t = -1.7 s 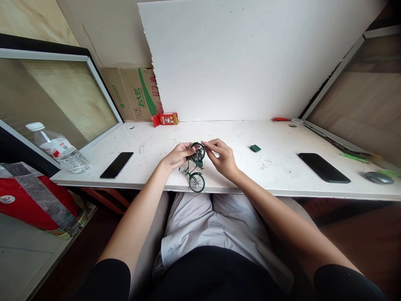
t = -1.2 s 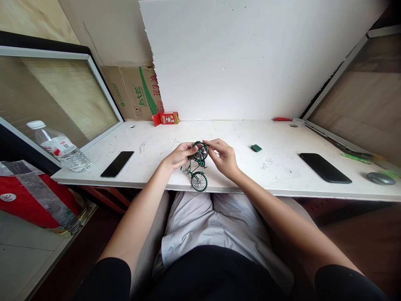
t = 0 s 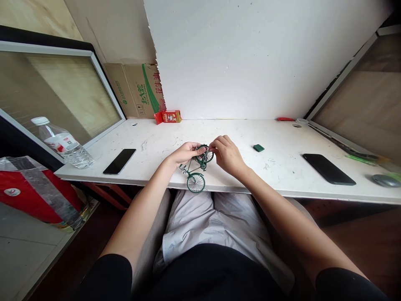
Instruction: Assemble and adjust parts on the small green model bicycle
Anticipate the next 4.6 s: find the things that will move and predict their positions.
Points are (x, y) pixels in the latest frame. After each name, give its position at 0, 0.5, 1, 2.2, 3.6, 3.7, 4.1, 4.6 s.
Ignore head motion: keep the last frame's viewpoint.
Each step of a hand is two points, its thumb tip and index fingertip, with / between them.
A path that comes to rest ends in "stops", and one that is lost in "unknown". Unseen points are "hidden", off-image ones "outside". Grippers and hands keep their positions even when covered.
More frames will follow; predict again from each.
small green model bicycle: (198, 166) (196, 167) (197, 166) (172, 150) (164, 153) (164, 153) (175, 146) (201, 145)
thin metal pin: hidden hidden hidden (185, 155) hidden hidden (205, 135) (211, 136)
left hand: (208, 149)/(208, 151) (207, 149)/(208, 151) (204, 146)/(205, 149) (178, 131)/(177, 131) (169, 135)/(169, 136) (170, 135)/(171, 136) (179, 127)/(179, 127) (207, 131)/(202, 128)
right hand: (214, 147)/(209, 151) (214, 149)/(209, 156) (211, 146)/(210, 144) (208, 150)/(207, 148) (183, 140)/(183, 140) (184, 140)/(184, 140) (206, 139)/(210, 144) (213, 136)/(214, 147)

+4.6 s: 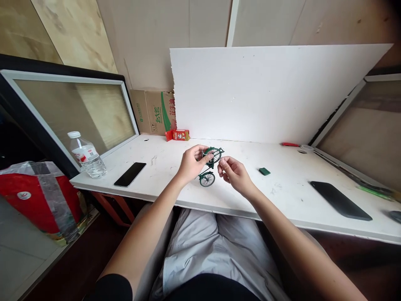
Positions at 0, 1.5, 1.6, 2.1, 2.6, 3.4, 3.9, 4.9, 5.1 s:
small green model bicycle: (209, 166) (218, 176) (218, 176) (217, 175) (217, 176) (218, 178) (218, 182) stops
left hand: (216, 154)/(211, 150) (224, 160)/(222, 160) (225, 160)/(223, 160) (225, 161)/(223, 159) (225, 161)/(223, 159) (224, 160)/(221, 160) (222, 159)/(220, 162) stops

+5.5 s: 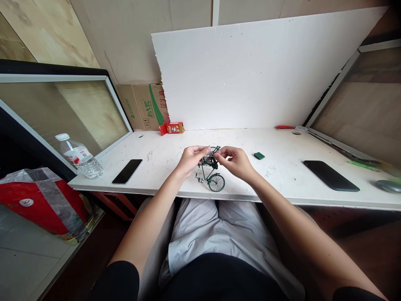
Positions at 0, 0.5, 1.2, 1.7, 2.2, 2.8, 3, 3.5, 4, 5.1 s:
right hand: (214, 154)/(217, 159) (214, 154)/(217, 160) (215, 151)/(220, 158) (215, 152)/(219, 159) (215, 151)/(222, 162) (214, 150)/(219, 161) (215, 149)/(219, 160) (221, 145)/(223, 145) (217, 149)/(217, 151) (217, 149)/(218, 151)

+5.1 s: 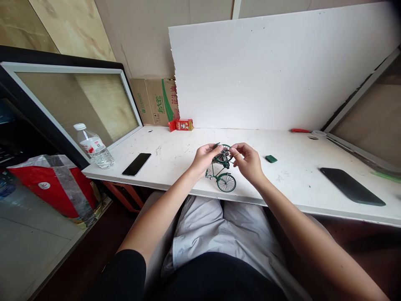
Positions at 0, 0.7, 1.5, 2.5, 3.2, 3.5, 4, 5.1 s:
small green model bicycle: (222, 167) (220, 165) (176, 150) (203, 163) (217, 173) stops
left hand: (226, 146)/(224, 148) (221, 142)/(219, 144) (176, 131)/(174, 133) (210, 142)/(209, 144) (228, 151)/(224, 152) stops
right hand: (230, 148)/(230, 150) (233, 146)/(231, 148) (197, 159)/(194, 160) (224, 152)/(221, 153) (236, 159)/(227, 160) (236, 157)/(229, 159) (232, 157)/(228, 160) (230, 156)/(229, 160)

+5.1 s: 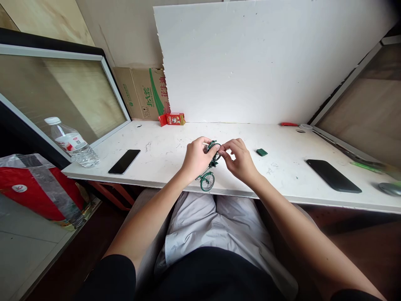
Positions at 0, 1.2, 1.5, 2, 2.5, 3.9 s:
small green model bicycle: (208, 166) (209, 169) (209, 171) (210, 172) (212, 173) (213, 177)
left hand: (220, 146)/(214, 145) (220, 146)/(214, 148) (221, 148)/(214, 148) (221, 149)/(215, 150) (221, 149)/(219, 152) (220, 155)/(216, 158)
right hand: (222, 150)/(221, 154) (220, 152)/(222, 157) (220, 152)/(220, 158) (218, 154)/(218, 158) (219, 153)/(218, 158) (218, 158)/(219, 164)

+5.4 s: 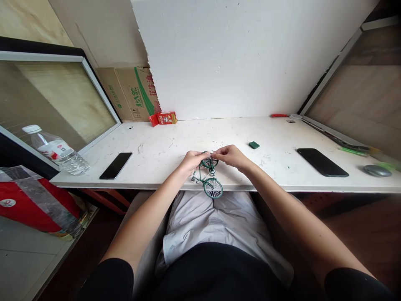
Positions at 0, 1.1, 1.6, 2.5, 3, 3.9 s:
small green model bicycle: (209, 174) (193, 163) (191, 164) (193, 166) (197, 174) (204, 174)
left hand: (213, 152)/(211, 156) (195, 144)/(193, 149) (195, 144)/(193, 148) (198, 146)/(196, 149) (206, 153)/(203, 157) (213, 153)/(211, 156)
right hand: (210, 155)/(213, 160) (216, 170)/(214, 173) (218, 169)/(215, 173) (217, 168)/(216, 170) (220, 159)/(218, 160) (212, 154)/(213, 156)

